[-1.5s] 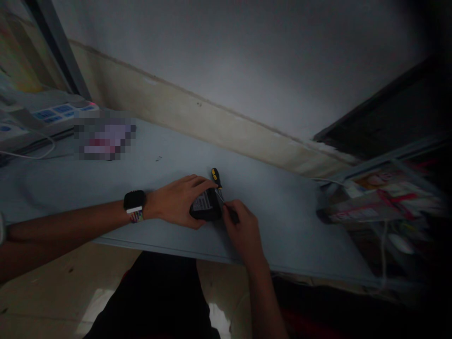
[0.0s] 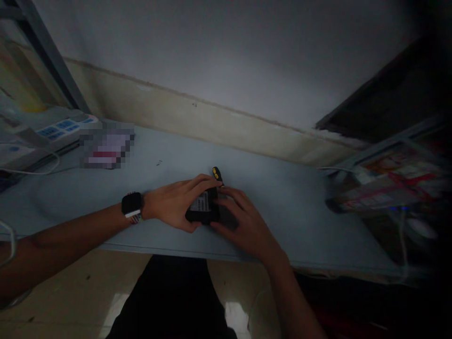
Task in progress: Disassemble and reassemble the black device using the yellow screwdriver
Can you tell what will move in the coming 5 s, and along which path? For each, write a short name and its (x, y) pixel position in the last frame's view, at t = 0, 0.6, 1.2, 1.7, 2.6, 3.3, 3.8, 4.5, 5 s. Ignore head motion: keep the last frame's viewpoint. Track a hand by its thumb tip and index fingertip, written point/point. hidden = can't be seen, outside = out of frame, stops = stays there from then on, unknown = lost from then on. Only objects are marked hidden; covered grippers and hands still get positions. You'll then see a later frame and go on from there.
black device cover with label: (203, 204) (200, 206) (202, 194) (203, 167) (200, 167) (201, 168) (200, 167) (201, 167) (203, 163)
yellow and black screwdriver: (220, 182) (220, 182) (220, 182) (220, 182) (231, 180) (240, 179) (240, 177) (235, 172) (235, 172)
left hand: (198, 222)/(222, 185) (196, 223)/(221, 183) (193, 200)/(210, 191) (202, 166)/(199, 164) (198, 162)/(190, 155) (185, 183)/(180, 186) (183, 164)/(179, 170) (186, 166)/(188, 166) (193, 165)/(195, 155)
right hand: (214, 221)/(215, 203) (207, 221)/(201, 207) (212, 203)/(206, 193) (218, 171)/(218, 168) (223, 176)/(222, 175) (228, 174)/(227, 173) (229, 174)/(229, 167) (219, 179)/(215, 174) (222, 176)/(217, 170)

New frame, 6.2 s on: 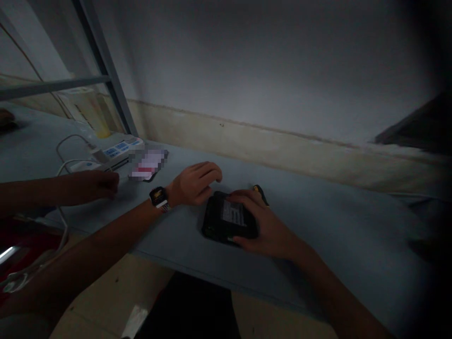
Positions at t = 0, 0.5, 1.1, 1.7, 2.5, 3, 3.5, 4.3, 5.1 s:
black device cover with label: (232, 216) (226, 221) (216, 221) (224, 224) stops
yellow and black screwdriver: (263, 198) (263, 198) (263, 198) (263, 198) (249, 166) (190, 156) (210, 158) (242, 170) (240, 169)
small black screw: (188, 178) (188, 178) (188, 178) (188, 178) (188, 178) (188, 178) (198, 178) (218, 181) (212, 178)
left hand: (208, 187)/(221, 185) (211, 188)/(224, 187) (210, 184)/(222, 183) (229, 200)/(239, 193) (235, 224)/(251, 214) (235, 224)/(245, 216) (236, 221)/(245, 212) (217, 182)/(218, 183) (205, 175)/(205, 177)
right hand: (231, 238)/(226, 202) (227, 242)/(219, 208) (213, 229)/(206, 202) (229, 214)/(224, 204) (253, 150)/(256, 152) (197, 143)/(201, 141) (223, 146)/(227, 145) (252, 158)/(252, 164) (249, 158)/(251, 163)

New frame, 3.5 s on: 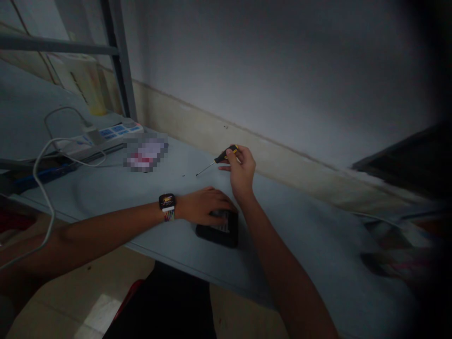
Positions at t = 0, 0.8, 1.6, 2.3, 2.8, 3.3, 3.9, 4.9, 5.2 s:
yellow and black screwdriver: (218, 160) (242, 174) (240, 173) (241, 172) (241, 172) (241, 172) (243, 171) (238, 186) (235, 191)
small black screw: (196, 175) (215, 180) (210, 177) (210, 176) (209, 175) (209, 177) (211, 177) (217, 200) hidden
left hand: (228, 222)/(238, 214) (215, 182)/(216, 183) (205, 174)/(204, 175) (213, 178)/(208, 179) (209, 178)/(209, 179) (208, 178)/(210, 178) (208, 178)/(212, 173) (212, 201)/(218, 203) (212, 206)/(218, 202)
right hand: (228, 148)/(231, 148) (251, 164)/(250, 170) (249, 164)/(249, 169) (251, 163)/(251, 168) (251, 163)/(251, 166) (251, 163)/(253, 163) (252, 162)/(256, 157) (237, 176)/(240, 162) (229, 180)/(240, 173)

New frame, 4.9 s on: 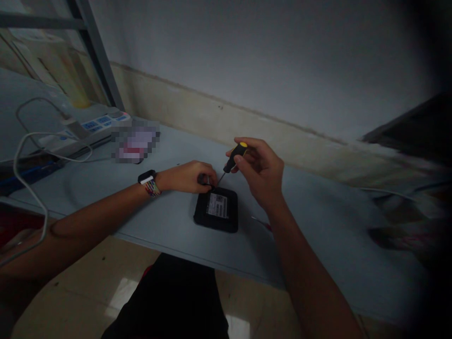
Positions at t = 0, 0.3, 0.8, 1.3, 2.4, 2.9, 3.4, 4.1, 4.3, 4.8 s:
yellow and black screwdriver: (229, 167) (227, 173) (222, 174) stops
left hand: (209, 188)/(215, 189) (209, 193)/(216, 188) (211, 202)/(218, 191) stops
right hand: (231, 158)/(234, 142) (223, 162)/(235, 154) (231, 159)/(231, 156) (231, 156)/(238, 158) (224, 158)/(236, 155) (228, 156)/(235, 153) (231, 155)/(233, 153) (235, 152)/(235, 156) (232, 154)/(241, 159) (229, 158)/(243, 161)

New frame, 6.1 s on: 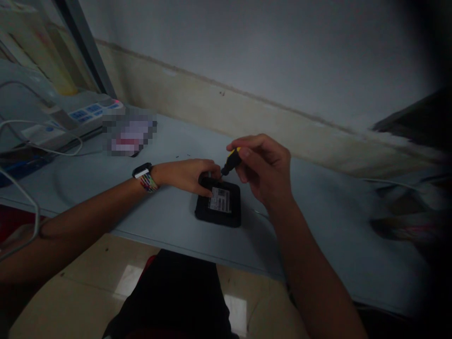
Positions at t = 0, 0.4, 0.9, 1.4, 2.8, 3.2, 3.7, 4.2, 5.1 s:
yellow and black screwdriver: (226, 169) (228, 169) (229, 170) (251, 156) (234, 142) (257, 153) (257, 156) (257, 157) (255, 160)
small black screw: (189, 154) (189, 154) (189, 154) (189, 154) (196, 144) (220, 151) (221, 159) (223, 162) (222, 165)
left hand: (213, 197)/(221, 184) (213, 196)/(219, 184) (212, 197)/(219, 184) (212, 195)/(219, 183) (219, 183)/(221, 184) (216, 171)/(217, 168) (220, 164)/(218, 163) (218, 165)/(219, 164) (215, 167)/(219, 168)
right hand: (239, 145)/(237, 148) (242, 145)/(239, 143) (235, 150)/(245, 146) (275, 131)/(284, 140) (256, 133)/(261, 141) (284, 146)/(287, 155) (284, 149)/(287, 156) (285, 149)/(289, 153) (278, 153)/(288, 153)

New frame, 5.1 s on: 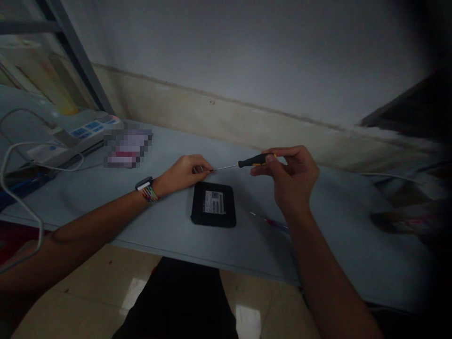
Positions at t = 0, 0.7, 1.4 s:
yellow and black screwdriver: (244, 163) (243, 161) (228, 189)
left hand: (209, 172)/(213, 173) (208, 173)/(213, 173) (211, 196)/(219, 185)
right hand: (265, 155)/(274, 155) (261, 160)/(266, 149) (245, 183)/(245, 168)

